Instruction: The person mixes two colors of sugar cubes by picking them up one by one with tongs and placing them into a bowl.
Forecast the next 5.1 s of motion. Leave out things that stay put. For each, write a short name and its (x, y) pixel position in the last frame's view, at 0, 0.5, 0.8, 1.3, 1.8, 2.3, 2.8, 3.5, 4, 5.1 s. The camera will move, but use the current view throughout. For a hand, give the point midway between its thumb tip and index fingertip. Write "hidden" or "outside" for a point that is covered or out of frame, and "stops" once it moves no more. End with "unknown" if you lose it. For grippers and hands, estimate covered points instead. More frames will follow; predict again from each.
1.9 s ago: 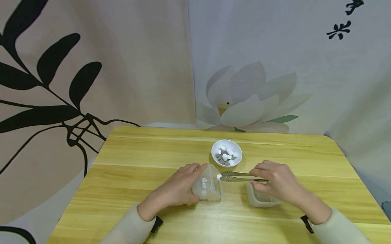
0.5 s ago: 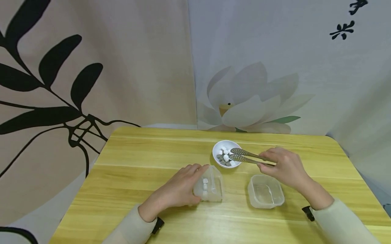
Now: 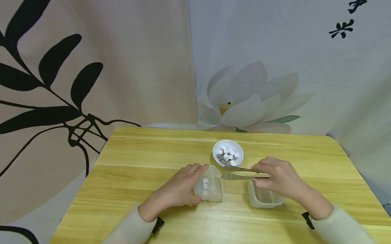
metal tongs: (247, 174) (238, 186) (231, 188) (228, 187) (232, 185) (246, 174) (252, 154) (250, 155) (245, 170) (230, 185)
white sugar cube: (205, 192) (205, 192) (205, 192) (205, 190) (208, 187) (221, 174) (229, 150) hidden hidden hidden
right hand: (249, 174) (237, 185) (232, 187) (228, 187) (234, 185) (245, 175) (254, 158) (252, 158) (248, 171) (229, 186)

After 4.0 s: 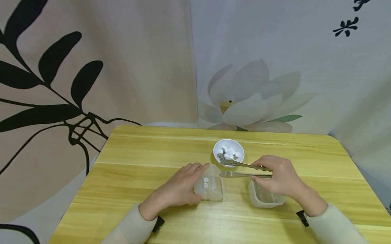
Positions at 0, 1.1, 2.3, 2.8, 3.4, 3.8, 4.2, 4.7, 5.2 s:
metal tongs: (246, 171) (230, 185) (242, 176) (252, 159) (251, 161) (248, 170) (241, 176) (234, 179) (229, 178)
white sugar cube: (206, 185) (206, 185) (218, 172) (228, 154) hidden hidden hidden hidden hidden
right hand: (248, 172) (229, 186) (244, 177) (254, 163) (255, 165) (250, 172) (243, 178) (233, 180) (229, 178)

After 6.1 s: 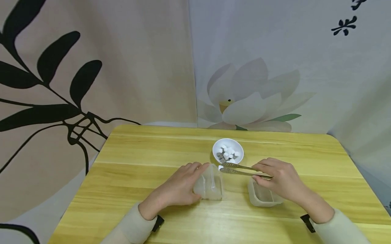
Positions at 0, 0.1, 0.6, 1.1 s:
metal tongs: (246, 171) (249, 166) (257, 157) (268, 156)
right hand: (249, 172) (252, 168) (258, 160) (269, 160)

